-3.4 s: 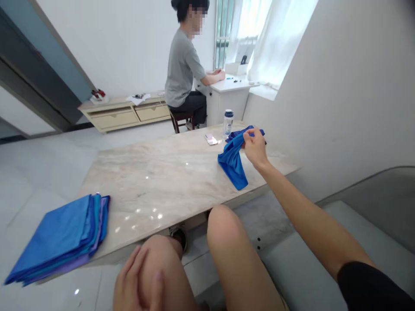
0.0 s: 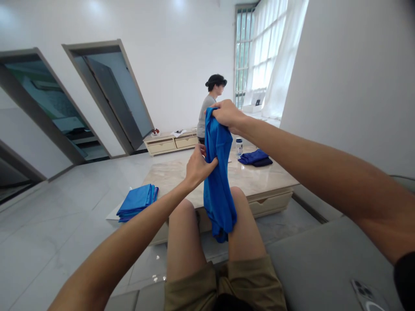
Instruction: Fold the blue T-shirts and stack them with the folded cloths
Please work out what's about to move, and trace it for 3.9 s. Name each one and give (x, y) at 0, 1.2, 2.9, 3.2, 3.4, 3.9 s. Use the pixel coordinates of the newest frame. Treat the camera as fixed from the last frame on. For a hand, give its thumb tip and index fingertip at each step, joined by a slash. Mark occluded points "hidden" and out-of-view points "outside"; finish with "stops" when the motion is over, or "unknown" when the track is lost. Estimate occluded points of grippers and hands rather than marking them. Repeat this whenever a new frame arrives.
bright blue T-shirt with white print: (219, 177) (194, 161) (205, 162) (222, 162) (226, 159) (194, 168)
left hand: (216, 158)/(206, 151) (139, 133)/(129, 130) (145, 141)/(152, 135) (185, 166)/(189, 161) (207, 174)/(210, 170) (219, 175)/(222, 177)

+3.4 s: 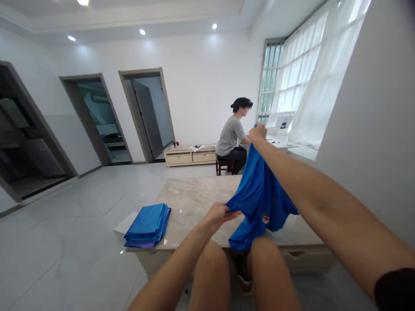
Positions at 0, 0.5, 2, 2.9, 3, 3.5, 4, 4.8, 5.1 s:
bright blue T-shirt with white print: (259, 197) (215, 195) (218, 222) (213, 201) (213, 202) (218, 207) (219, 209) (214, 194) (217, 196)
left hand: (234, 211)/(238, 206) (245, 211)/(248, 213) (205, 222)/(205, 214) (204, 190)/(201, 187) (203, 192)/(200, 188) (200, 215)/(196, 208) (201, 218)/(200, 210) (201, 194)/(199, 189) (201, 203)/(198, 197)

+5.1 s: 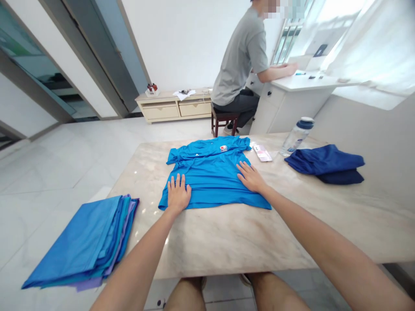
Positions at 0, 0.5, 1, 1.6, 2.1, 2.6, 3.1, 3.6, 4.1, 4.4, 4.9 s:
bright blue T-shirt with white print: (213, 173) (219, 198) (217, 208) (213, 188) (216, 202) (221, 210) (222, 215) (218, 226) (219, 219) (220, 227) (222, 235)
left hand: (188, 185)/(183, 175) (189, 237)/(184, 220) (174, 234)/(174, 223) (183, 195)/(182, 186) (178, 225)/(177, 212) (158, 289)/(167, 274) (156, 280)/(165, 279) (151, 284)/(159, 272) (185, 233)/(179, 216) (181, 255)/(177, 235) (173, 232)/(177, 221)
right hand: (238, 175)/(236, 165) (256, 218)/(251, 202) (260, 224)/(256, 207) (244, 185)/(244, 175) (259, 215)/(254, 199) (299, 263)/(288, 253) (316, 286)/(297, 279) (316, 274)/(302, 268) (288, 223)/(288, 226) (305, 255)/(304, 258) (279, 226)/(271, 213)

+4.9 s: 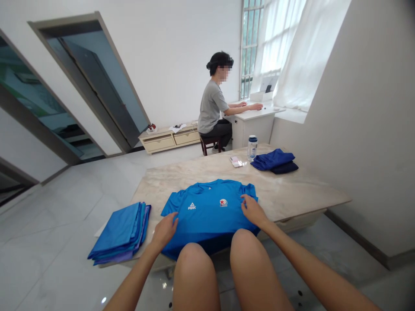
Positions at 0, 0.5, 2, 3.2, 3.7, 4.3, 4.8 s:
bright blue T-shirt with white print: (209, 216) (209, 214) (209, 219) (207, 219) (209, 221) (210, 220) (217, 219)
left hand: (177, 218)/(179, 214) (193, 211)/(189, 202) (193, 223)/(193, 225) (162, 211)/(160, 211) (157, 211)/(155, 216) (157, 219)/(151, 225) (185, 215)/(185, 211)
right hand: (243, 203)/(240, 198) (223, 203)/(222, 194) (270, 206)/(271, 210) (237, 191)/(236, 188) (278, 199)/(279, 198) stops

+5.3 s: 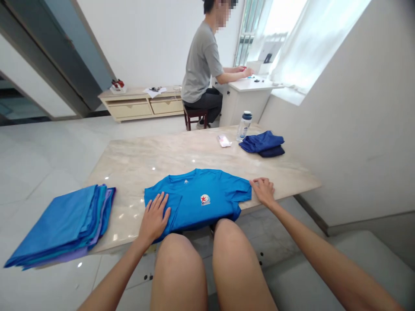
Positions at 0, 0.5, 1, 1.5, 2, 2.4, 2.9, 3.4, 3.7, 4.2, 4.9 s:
bright blue T-shirt with white print: (196, 201) (195, 202) (188, 202) (193, 201) (192, 204) (188, 188) (188, 191) (188, 202) (188, 201) (185, 189) (181, 180)
left hand: (169, 208)/(169, 194) (169, 208)/(170, 195) (170, 208)/(171, 196) (155, 184)/(152, 178) (158, 193)/(154, 192) (150, 156)/(147, 155) (142, 167)/(141, 164) (139, 225)/(141, 226) (149, 221)/(149, 210) (155, 190)/(152, 180) (148, 219)/(155, 217)
right hand: (251, 182)/(253, 183) (237, 183)/(242, 181) (217, 186)/(216, 180) (217, 176)/(216, 167) (217, 176)/(216, 173) (203, 139)/(210, 141) (213, 154)/(212, 150) (234, 208)/(231, 211) (221, 203)/(217, 195) (209, 178)/(206, 168) (220, 198)/(211, 199)

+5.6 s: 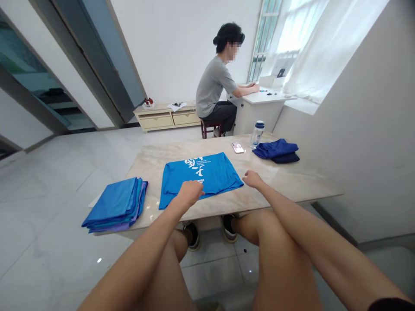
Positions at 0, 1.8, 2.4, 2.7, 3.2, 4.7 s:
bright blue T-shirt with white print: (198, 176) (209, 195) (205, 198) stops
left hand: (203, 194)/(200, 196) (230, 195)/(224, 196) (188, 205)/(185, 209) (191, 206)/(186, 211) (191, 205)/(185, 209) (190, 189)/(189, 185)
right hand: (241, 179)/(243, 177) (229, 164)/(231, 166) (201, 173)/(203, 175) (198, 175)/(199, 178) (199, 176)/(200, 178) (220, 174)/(216, 170)

